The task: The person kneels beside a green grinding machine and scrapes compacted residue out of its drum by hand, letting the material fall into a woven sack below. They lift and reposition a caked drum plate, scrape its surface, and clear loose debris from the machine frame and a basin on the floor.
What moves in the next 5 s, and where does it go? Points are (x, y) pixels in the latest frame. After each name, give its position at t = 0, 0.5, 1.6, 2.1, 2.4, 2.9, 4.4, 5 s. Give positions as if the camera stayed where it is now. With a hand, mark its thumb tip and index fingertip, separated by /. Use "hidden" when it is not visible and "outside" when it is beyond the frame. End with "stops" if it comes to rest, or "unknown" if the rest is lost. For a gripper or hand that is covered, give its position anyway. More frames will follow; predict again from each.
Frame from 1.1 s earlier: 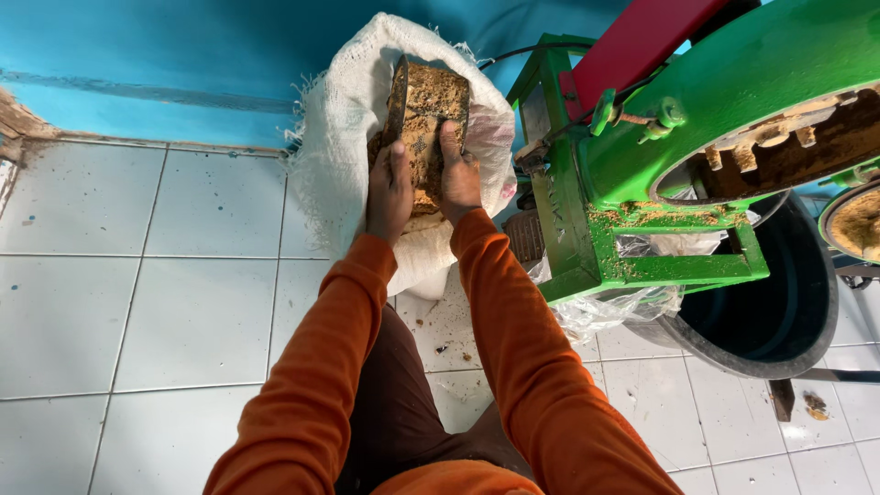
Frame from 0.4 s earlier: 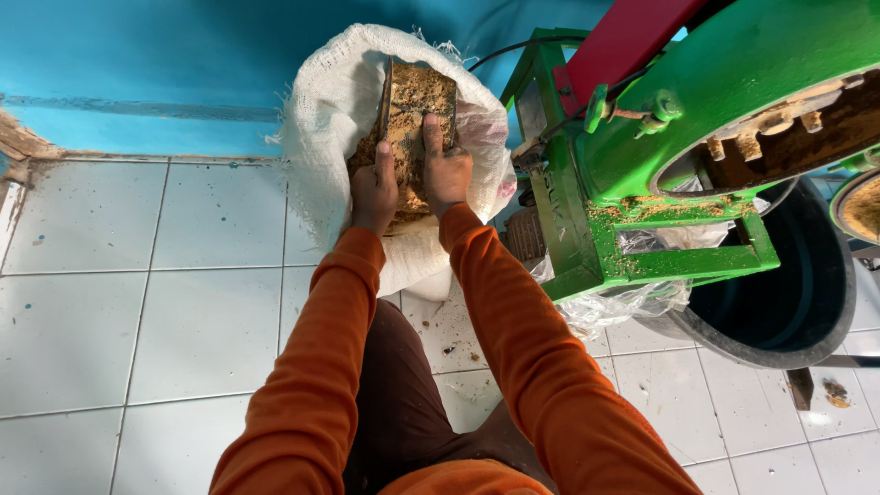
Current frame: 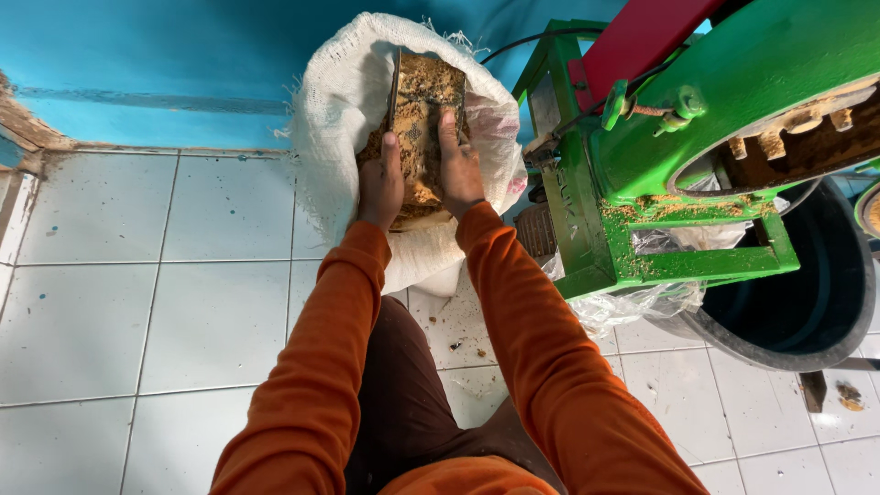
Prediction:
left hand: (390, 133)/(392, 184) (373, 119)/(377, 114) (383, 129)/(401, 154) (377, 146)/(382, 140) (376, 111)/(391, 162) (381, 100)/(389, 154) (384, 97)/(387, 96) (387, 99)/(396, 144)
right hand: (450, 122)/(438, 139) (463, 74)/(461, 93) (451, 107)/(458, 123) (461, 143)/(434, 148) (470, 117)/(462, 120) (457, 123)/(453, 125) stops

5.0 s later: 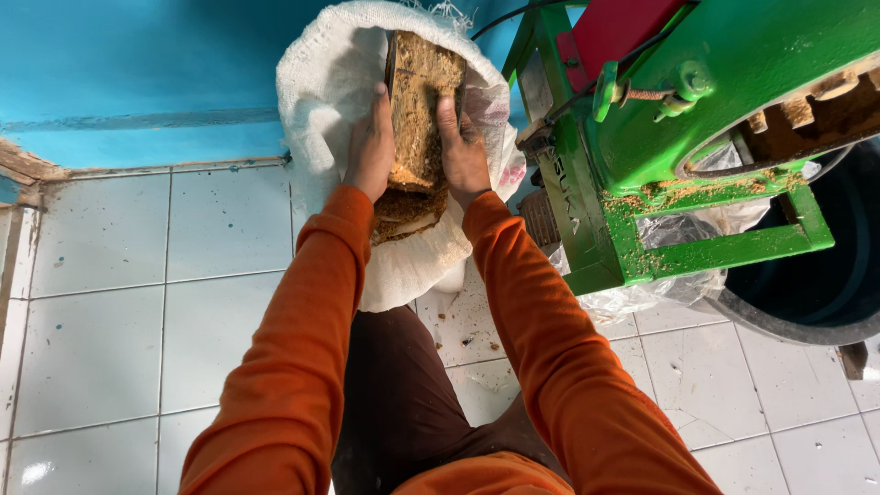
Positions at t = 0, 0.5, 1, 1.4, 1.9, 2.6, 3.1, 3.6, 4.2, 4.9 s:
residue-caked curved metal drum plate: (422, 110) (425, 114) (421, 120) (412, 112) (417, 130) (416, 118) (422, 105) (421, 106) stops
white woven sack: (401, 157) (401, 157) (401, 157) (401, 157) (401, 157) (401, 157) (401, 157) (401, 157) (401, 157) (391, 141)
left hand: (372, 94)/(389, 138) (312, 116)/(341, 130) (380, 132)/(379, 122) (382, 113)/(384, 149) (382, 116)/(392, 151) (360, 133)/(372, 183) (360, 86)/(388, 134) (370, 107)/(383, 159) (373, 127)/(385, 172) (327, 24)/(252, 24)
right hand: (449, 106)/(452, 112) (452, 133)/(461, 136) (423, 173)/(427, 186) (435, 96)/(460, 98) (466, 87)/(449, 81) (472, 88)/(446, 96) (459, 136)/(449, 141) (468, 108)/(461, 112) (466, 112)/(459, 128) (472, 80)/(514, 48)

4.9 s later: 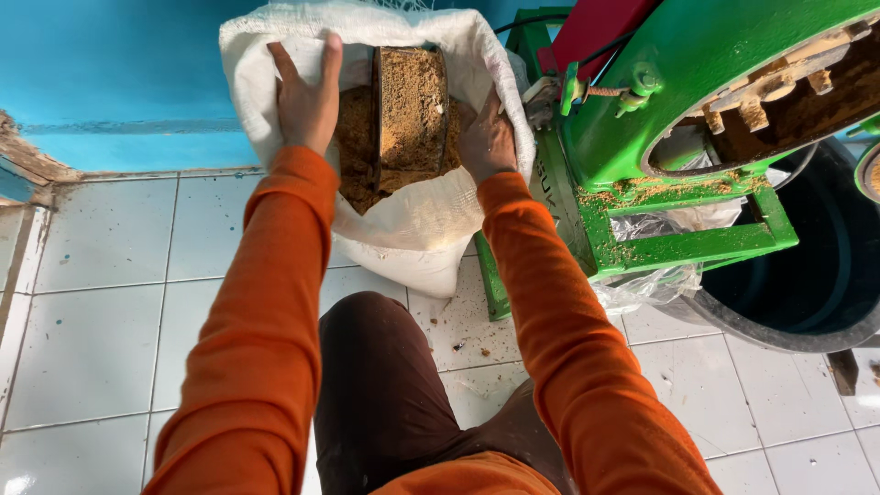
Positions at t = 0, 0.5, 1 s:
left hand: (330, 39)/(262, 40) (323, 77)/(338, 89) (286, 67)/(298, 79)
right hand: (466, 95)/(505, 67) (417, 110)/(424, 73) (394, 188)/(394, 163)

